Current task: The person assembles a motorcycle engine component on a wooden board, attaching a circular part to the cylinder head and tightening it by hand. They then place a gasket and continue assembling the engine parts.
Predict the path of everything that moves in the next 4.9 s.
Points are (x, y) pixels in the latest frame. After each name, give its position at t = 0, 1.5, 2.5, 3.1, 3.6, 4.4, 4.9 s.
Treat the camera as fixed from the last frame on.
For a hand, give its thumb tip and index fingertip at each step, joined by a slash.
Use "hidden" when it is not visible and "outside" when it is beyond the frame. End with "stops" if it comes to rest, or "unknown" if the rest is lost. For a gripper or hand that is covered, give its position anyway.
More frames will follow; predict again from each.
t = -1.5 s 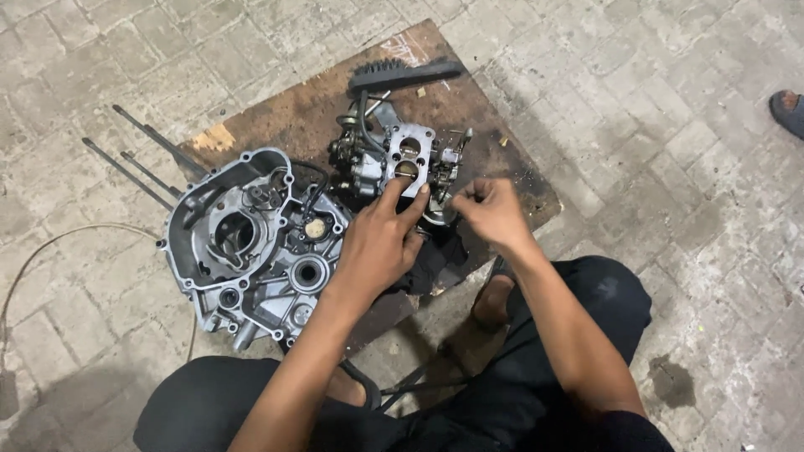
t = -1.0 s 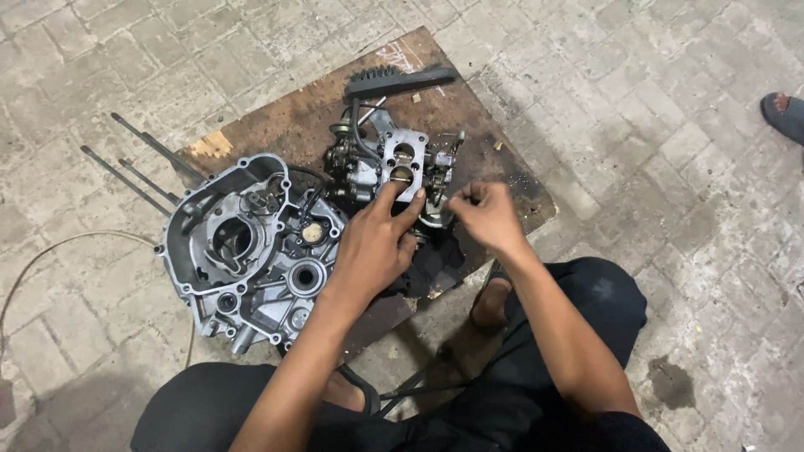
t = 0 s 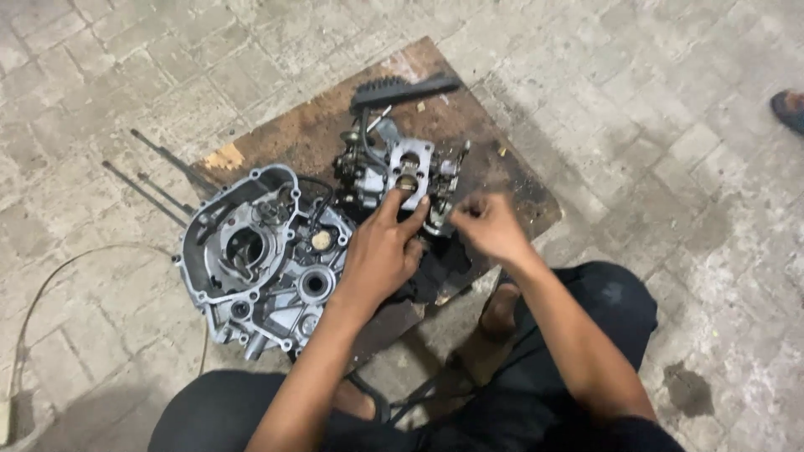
right hand: (450, 216)/(452, 220) (463, 215)/(459, 212) (467, 211)/(462, 207) (466, 218)/(461, 214) (471, 217)/(465, 213) (463, 229)/(461, 220) (444, 234)/(443, 231)

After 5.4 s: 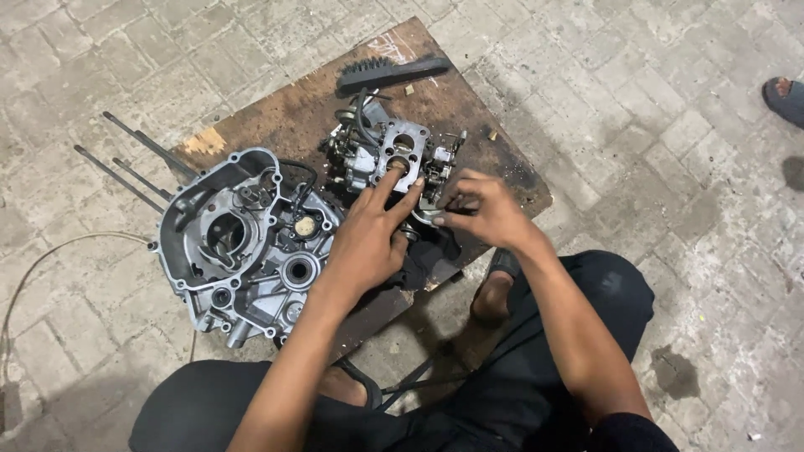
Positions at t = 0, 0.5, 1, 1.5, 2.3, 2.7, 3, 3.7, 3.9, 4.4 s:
right hand: (435, 223)/(439, 207) (436, 220)/(451, 204) (419, 222)/(442, 202) (432, 222)/(440, 208) (427, 223)/(441, 203) (433, 223)/(440, 205) (427, 222)/(440, 202) (412, 220)/(442, 212) (431, 222)/(452, 216) (432, 224)/(448, 214)

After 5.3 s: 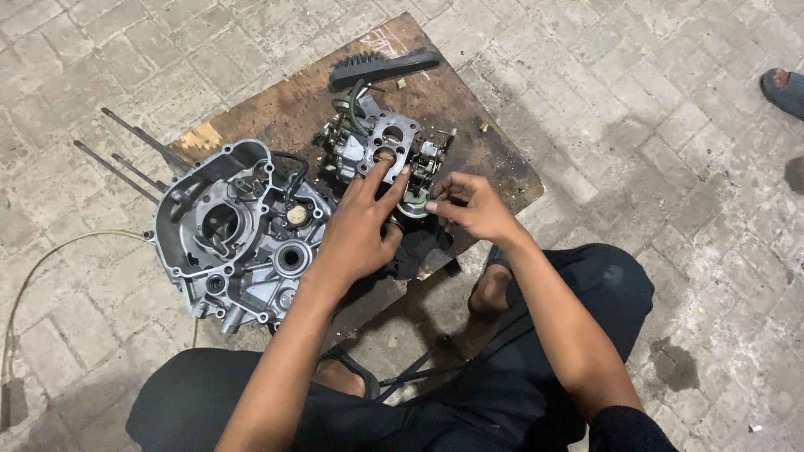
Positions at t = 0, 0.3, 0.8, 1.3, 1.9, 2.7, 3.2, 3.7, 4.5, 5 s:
right hand: (430, 204)/(434, 195) (441, 203)/(441, 200) (437, 213)/(457, 215) (437, 201)/(447, 204) (439, 209)/(441, 200) (439, 207)/(440, 207) (438, 196)/(442, 199) (434, 197)/(442, 202) (438, 202)/(439, 204) (432, 191)/(429, 187)

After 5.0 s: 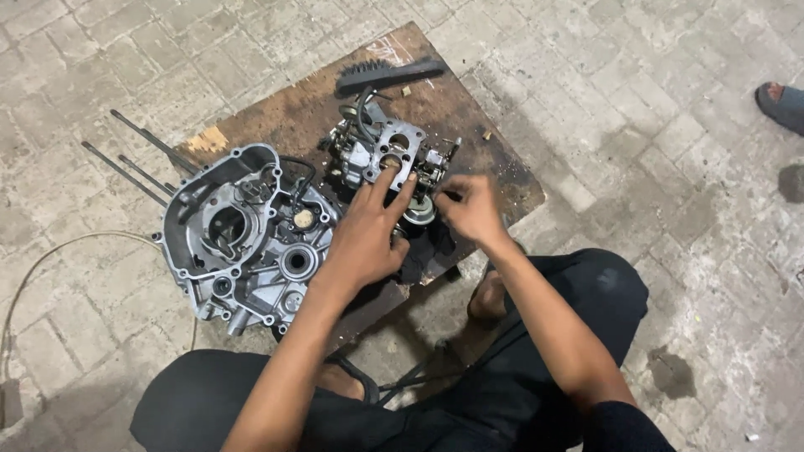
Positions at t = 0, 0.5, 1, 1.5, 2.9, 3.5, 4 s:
left hand: (399, 245)/(416, 179) (390, 223)/(414, 179) (385, 198)/(412, 184) (396, 198)/(407, 184) stops
right hand: (436, 198)/(433, 194) (440, 208)/(439, 204) (438, 216)/(433, 206) (439, 209)/(438, 204) (444, 205)/(442, 202) (434, 193)/(429, 189) (430, 198)/(430, 196)

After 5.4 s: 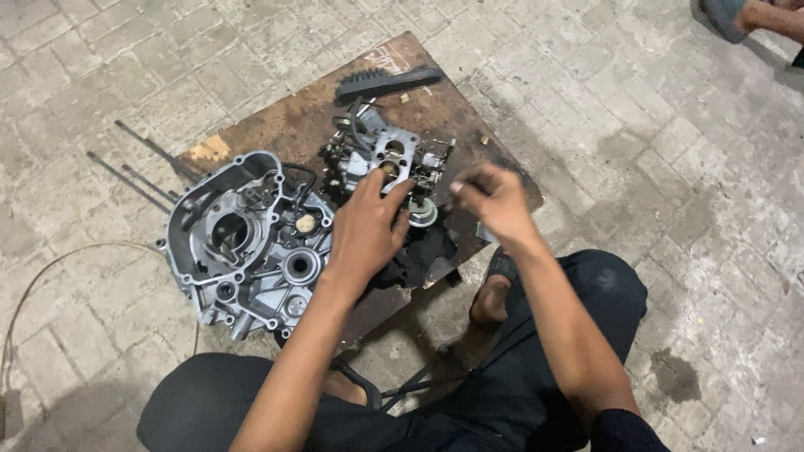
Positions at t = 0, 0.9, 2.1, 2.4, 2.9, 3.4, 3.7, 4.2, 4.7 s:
left hand: (404, 216)/(412, 188) (416, 233)/(416, 183) stops
right hand: (451, 187)/(454, 180) (423, 147)/(434, 137) (427, 150)/(434, 144) (426, 152)/(435, 144) (429, 160)/(433, 146) (434, 162)/(437, 149) (431, 164)/(432, 152) (426, 149)/(435, 148) (424, 168)/(429, 149)

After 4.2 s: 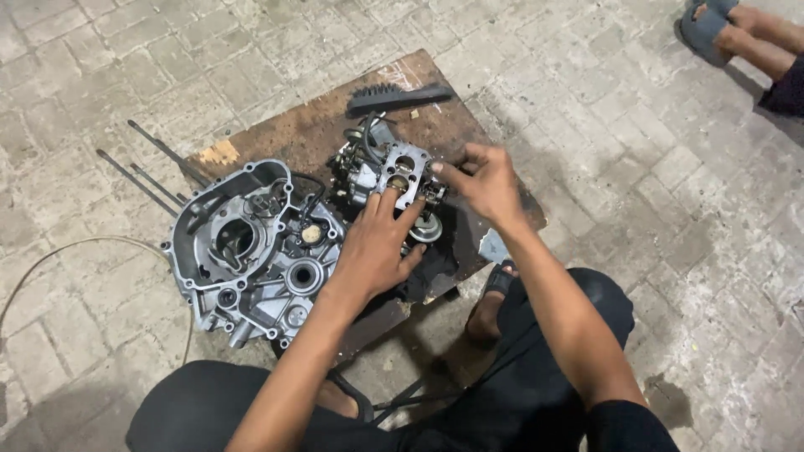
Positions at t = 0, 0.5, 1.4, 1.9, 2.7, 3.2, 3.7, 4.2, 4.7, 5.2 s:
right hand: (432, 166)/(441, 165) (430, 185)/(435, 166) (427, 168)/(441, 164) (445, 159)/(450, 165) (477, 182)/(478, 176) (452, 187)/(453, 178) (455, 178)/(451, 170) (449, 178)/(447, 169) (440, 171)/(443, 165) (445, 180)/(446, 168)

